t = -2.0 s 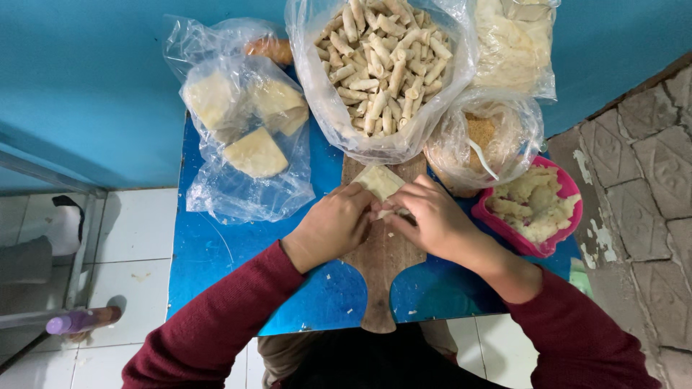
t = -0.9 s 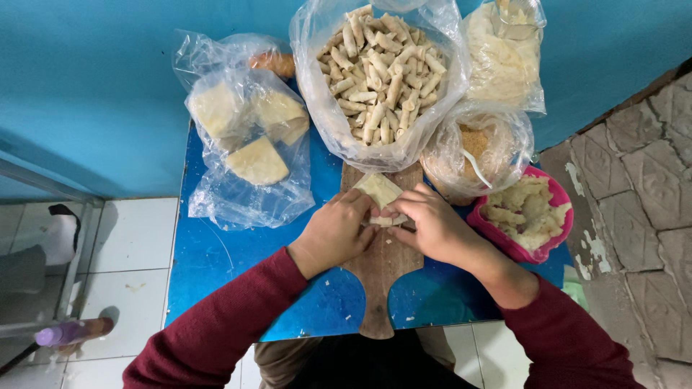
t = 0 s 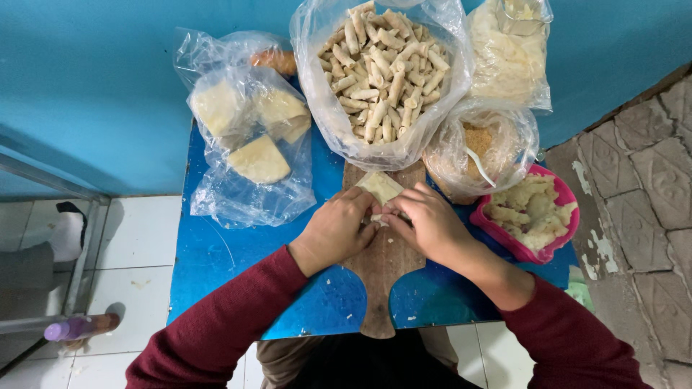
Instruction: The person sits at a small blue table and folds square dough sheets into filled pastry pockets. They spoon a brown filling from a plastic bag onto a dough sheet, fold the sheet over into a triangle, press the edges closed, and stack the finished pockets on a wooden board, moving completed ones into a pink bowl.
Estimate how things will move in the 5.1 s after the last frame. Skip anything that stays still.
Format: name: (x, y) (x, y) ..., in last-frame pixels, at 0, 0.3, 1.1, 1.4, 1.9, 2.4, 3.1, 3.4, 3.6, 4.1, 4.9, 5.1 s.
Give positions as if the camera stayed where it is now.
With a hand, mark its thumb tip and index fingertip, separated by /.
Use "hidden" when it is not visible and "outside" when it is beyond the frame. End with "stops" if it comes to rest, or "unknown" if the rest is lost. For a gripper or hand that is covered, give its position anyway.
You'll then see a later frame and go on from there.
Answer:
thin pale dough sheet: (379, 192) (379, 192) (379, 189) (377, 187) (378, 186) (376, 187) (378, 184) (387, 182) (386, 183) (404, 49) hidden hidden
stack of thin dough sheets: (385, 217) (385, 217) (385, 217) (385, 217) (385, 217) (385, 217) (385, 217) (385, 217) (385, 217) (385, 217) (384, 202) (394, 207)
left hand: (375, 226)/(374, 212) (378, 223)/(374, 211) (372, 216)/(371, 207) (371, 208)/(374, 206) (373, 204)/(372, 200) (364, 219)/(369, 210) (351, 229)/(359, 222) (359, 220)/(359, 204) (382, 225)/(387, 204) (392, 98)/(403, 60) (363, 193)/(355, 189) (384, 188)/(382, 171)
right hand: (387, 220)/(389, 210) (386, 216)/(389, 209) (389, 215)/(387, 207) (388, 207)/(388, 198) (389, 203)/(387, 196) (384, 206)/(386, 199) (397, 189)/(385, 176) (404, 192)/(400, 183) (399, 203)/(396, 193) (455, 172)/(460, 151) (546, 215)/(546, 211) (509, 256)/(527, 231)

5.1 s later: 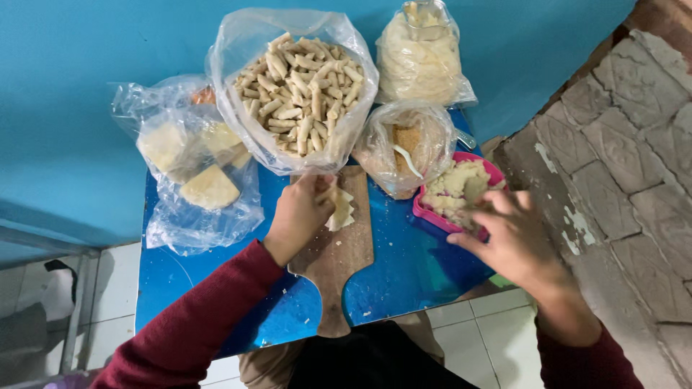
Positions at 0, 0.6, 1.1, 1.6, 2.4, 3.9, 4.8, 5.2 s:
thin pale dough sheet: (339, 205) (339, 240) stops
stack of thin dough sheets: (341, 212) (340, 248) (327, 253) stops
left hand: (331, 196)/(327, 180) (323, 248)/(313, 225) (314, 255)/(310, 231) (324, 255)/(309, 218) (324, 256)/(309, 218) (324, 256)/(303, 217) (318, 257)/(303, 218) (309, 262)/(314, 231)
right hand: (451, 240)/(464, 214) (451, 235)/(465, 220) (454, 232)/(459, 213) (367, 253)/(334, 239) (378, 232)/(340, 218) (385, 252)/(339, 239) (400, 264)/(362, 263) (416, 171)/(417, 155)

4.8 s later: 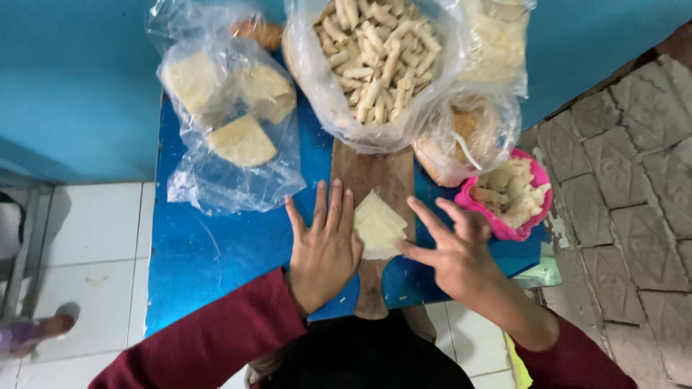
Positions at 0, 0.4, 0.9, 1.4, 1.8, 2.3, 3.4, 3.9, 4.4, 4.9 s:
small white plastic spoon: (466, 150) (466, 141) (471, 131) (479, 139) (486, 141) (414, 223) (458, 141) stops
left hand: (355, 234)/(345, 192) (345, 238)/(356, 207) (368, 234)/(357, 229) (363, 236)/(349, 229) (362, 237)/(350, 231) (364, 236)/(355, 232) (372, 239)/(382, 219) (374, 240)/(380, 224) (372, 250)/(381, 237) (366, 250)/(380, 237)
right hand: (441, 253)/(401, 247) (472, 161)/(477, 144) (486, 122)/(481, 118) (506, 131)/(496, 128) (523, 129)/(510, 127) (452, 221)/(439, 219) (414, 237)/(421, 227) (396, 247)/(408, 231) (399, 249)/(403, 230) (386, 258)/(390, 240)

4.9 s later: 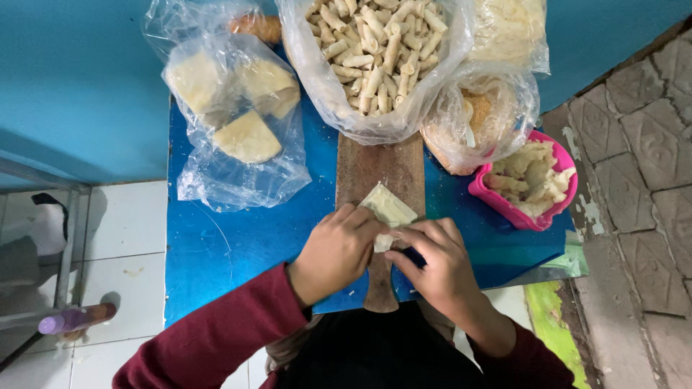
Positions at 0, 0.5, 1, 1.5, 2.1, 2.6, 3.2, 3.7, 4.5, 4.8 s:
thin pale dough sheet: (387, 211) (387, 207) (386, 204) (383, 203) (382, 200) (382, 200) (379, 199) (384, 197) (578, 134) hidden
stack of thin dough sheets: (383, 243) (383, 243) (383, 243) (383, 243) (383, 243) (383, 243) (383, 243) (383, 243) (383, 243) (385, 218)
left hand: (373, 244)/(387, 230) (380, 227)/(374, 215) (380, 227)/(377, 220) (371, 223)/(378, 215) (374, 221)/(373, 211) (376, 214)/(374, 209) (368, 211)/(369, 196) (364, 214)/(357, 200) (367, 211)/(361, 208) (368, 214)/(371, 192)
right hand: (394, 251)/(397, 233) (393, 228)/(403, 226) (392, 224)/(391, 221) (393, 227)/(392, 216) (389, 218)/(388, 212) (387, 214)/(389, 208) (398, 220)/(386, 201) (393, 203)/(388, 187) (569, 130)/(586, 122) (458, 126)/(459, 107)

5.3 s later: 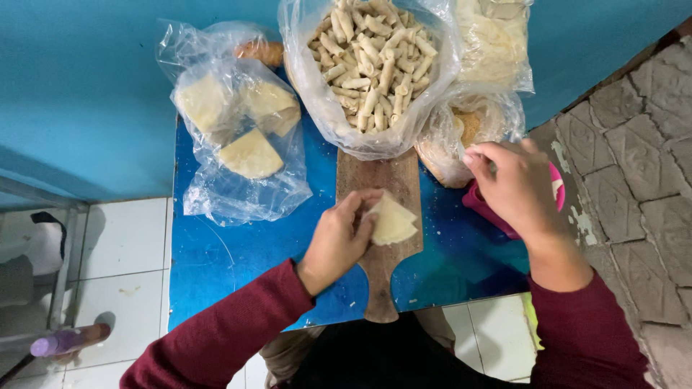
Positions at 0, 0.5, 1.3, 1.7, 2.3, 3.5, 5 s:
small white plastic spoon: (461, 138) (458, 131) (471, 116) (480, 130) (439, 195) (470, 140) (470, 140)
thin pale dough sheet: (391, 218) (381, 218) (381, 218) (381, 218) (381, 218) (386, 218) (376, 210)
left hand: (375, 219)/(379, 195) (358, 218)/(357, 206) (356, 221)/(349, 217) (359, 218)/(351, 212) (359, 219)/(351, 206) (370, 220)/(372, 205) (374, 227)/(370, 221)
right hand: (467, 159)/(472, 155) (461, 143)/(476, 145) (486, 118)/(479, 115) (502, 119)/(493, 119) (478, 189)/(466, 186) (401, 230)/(411, 225) (385, 229)/(390, 222)

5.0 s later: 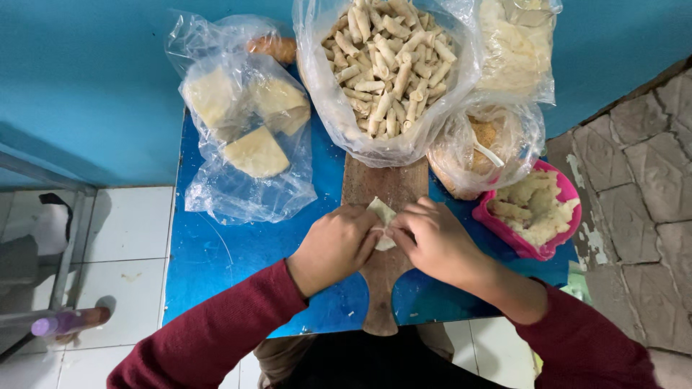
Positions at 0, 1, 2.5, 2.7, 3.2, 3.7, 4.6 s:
small white plastic spoon: (486, 151) (486, 151) (486, 151) (485, 152) (483, 152) (481, 133) (420, 214)
thin pale dough sheet: (382, 217) (380, 212) (459, 182) (461, 93) hidden hidden hidden
left hand: (378, 235)/(375, 229) (365, 233)/(374, 225) (362, 218)/(358, 209) (362, 218)/(357, 214) (366, 223)/(356, 214) (367, 223)/(361, 212) (358, 227)/(358, 209)
right hand: (389, 238)/(395, 231) (396, 226)/(389, 222) (467, 191)/(487, 181) (480, 141)/(506, 122) (489, 167)/(499, 158) (488, 128)/(480, 123) (452, 212)/(442, 207)

